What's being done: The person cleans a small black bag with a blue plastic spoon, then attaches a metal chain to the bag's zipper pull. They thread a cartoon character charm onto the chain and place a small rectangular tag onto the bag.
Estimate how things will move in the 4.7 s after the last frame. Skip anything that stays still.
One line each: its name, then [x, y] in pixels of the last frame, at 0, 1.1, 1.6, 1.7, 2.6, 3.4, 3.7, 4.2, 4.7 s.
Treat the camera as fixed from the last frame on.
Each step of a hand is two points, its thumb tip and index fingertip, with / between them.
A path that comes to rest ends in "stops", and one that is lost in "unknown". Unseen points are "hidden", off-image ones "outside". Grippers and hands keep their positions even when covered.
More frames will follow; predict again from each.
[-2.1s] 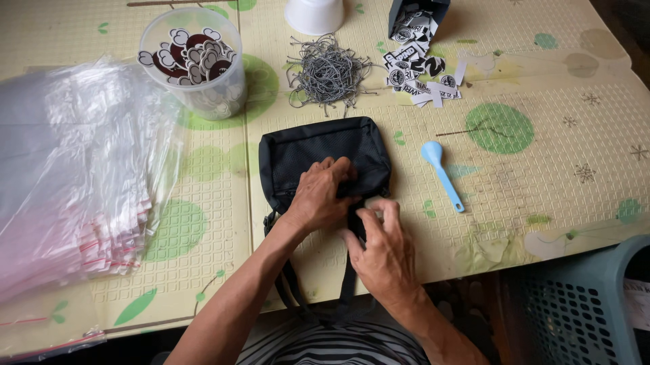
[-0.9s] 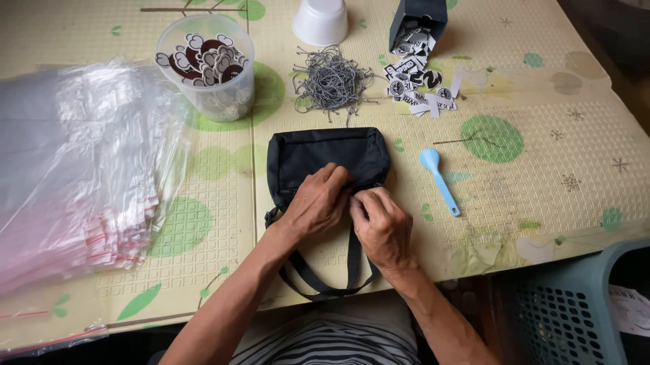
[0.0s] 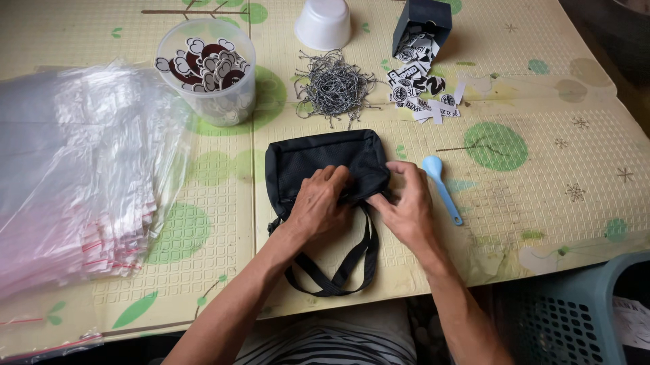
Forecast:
left hand: [347, 208]/[344, 186] [349, 206]/[345, 193] [348, 202]/[352, 188] stops
right hand: [370, 195]/[388, 164] [382, 187]/[387, 154] [363, 210]/[378, 195] [363, 199]/[375, 189] [375, 176]/[387, 154] [360, 202]/[367, 199] [358, 202]/[360, 201] [375, 176]/[370, 158] [383, 189]/[373, 165]

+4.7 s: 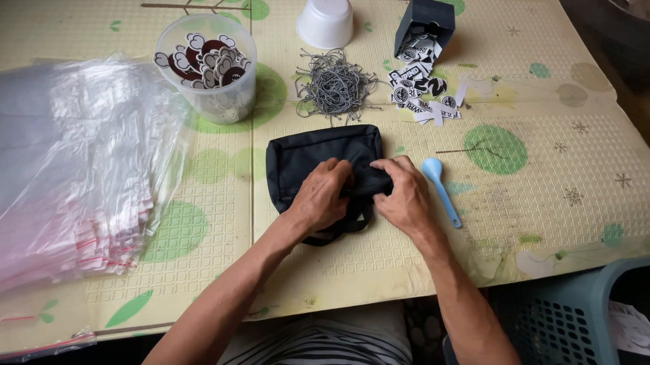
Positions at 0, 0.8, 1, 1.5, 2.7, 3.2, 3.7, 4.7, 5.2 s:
left hand: [345, 200]/[346, 183] [344, 197]/[349, 184] [345, 199]/[350, 184] [345, 200]/[348, 184] [362, 184]/[346, 195] [343, 185]/[346, 192] [338, 192]/[348, 190] [358, 207]/[354, 198] [360, 204]/[350, 196]
right hand: [382, 190]/[373, 166] [381, 190]/[374, 165] [377, 192]/[374, 166] [361, 201]/[372, 167] [388, 195]/[376, 169] [377, 202]/[384, 185] [322, 226]/[337, 221] [381, 197]/[391, 170] [383, 196]/[382, 177]

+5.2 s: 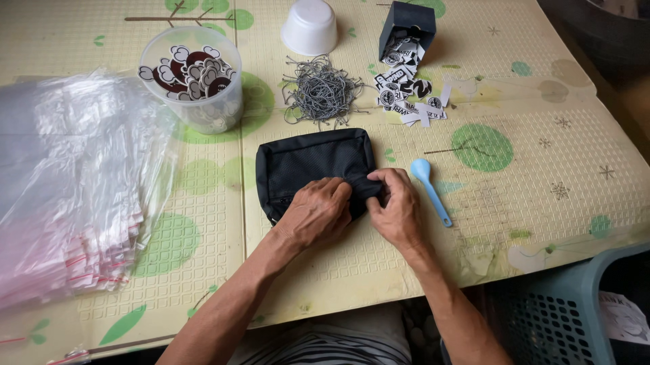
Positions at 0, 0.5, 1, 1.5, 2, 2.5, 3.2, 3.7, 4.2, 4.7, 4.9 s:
left hand: [351, 208]/[341, 201] [352, 206]/[347, 197] [356, 210]/[352, 192] [352, 207]/[349, 198] [348, 206]/[346, 199] [349, 206]/[344, 198] [347, 205]/[348, 200] [344, 202]/[345, 200] stops
right hand: [374, 199]/[371, 180] [375, 193]/[369, 176] [370, 203]/[367, 177] [374, 199]/[370, 179] [370, 196]/[368, 180] [360, 212]/[385, 200] [369, 201]/[370, 202] [356, 208]/[360, 207] stops

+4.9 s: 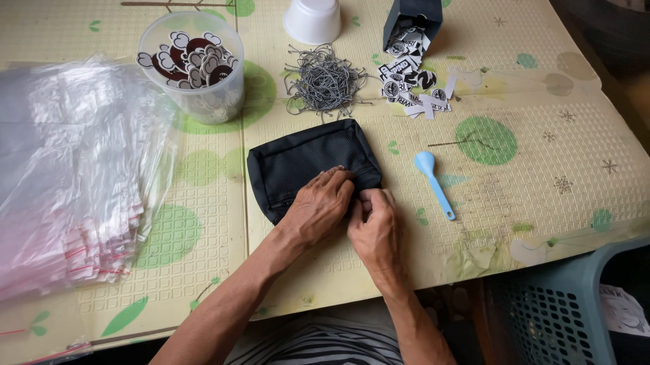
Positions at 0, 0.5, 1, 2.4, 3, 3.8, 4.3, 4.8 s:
right hand: [360, 202]/[362, 204] [361, 198]/[364, 195] [361, 197]/[366, 194] [373, 194]/[373, 187] [364, 200]/[366, 199] [363, 205]/[363, 208] [362, 205]/[377, 204] [372, 202]/[387, 191]

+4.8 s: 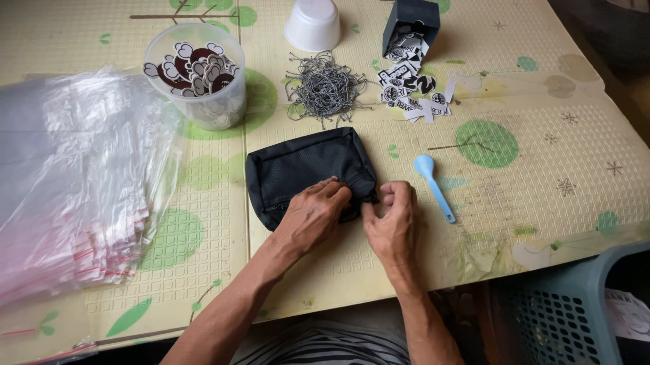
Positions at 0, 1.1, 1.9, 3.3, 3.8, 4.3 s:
small black zippered bag: [311, 178] [312, 179] [311, 179] [297, 175] stops
left hand: [346, 201]/[345, 200] [342, 203]/[346, 201] [341, 202]/[341, 203] [347, 187]/[319, 188] [338, 176]/[323, 173] [323, 164]/[319, 165]
right hand: [371, 204]/[386, 193] [372, 200]/[377, 197] [365, 200]/[367, 207] [360, 87]/[358, 96] [348, 59]/[347, 60] [349, 61]/[344, 63]

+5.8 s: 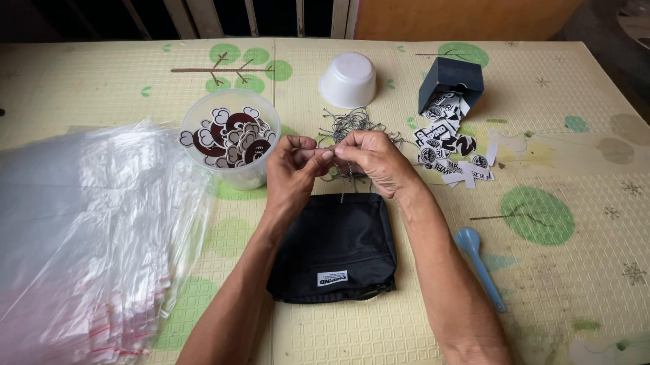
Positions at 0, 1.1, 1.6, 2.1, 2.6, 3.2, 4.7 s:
thin gray tag chain: [334, 151] [322, 153] [323, 149] [328, 154] [323, 154] [428, 244] [387, 283]
left hand: [332, 151]/[316, 145] [324, 149]/[309, 147] [318, 153]/[304, 154] [325, 153]/[310, 148] [315, 146]/[310, 147] [404, 290]/[397, 266] [375, 270]/[376, 269]
right hand: [332, 150]/[334, 155] [326, 156]/[327, 144] [329, 151]/[322, 151] [335, 153]/[329, 155] [325, 150]/[321, 152] [430, 242]/[424, 245] [390, 283]/[389, 291]

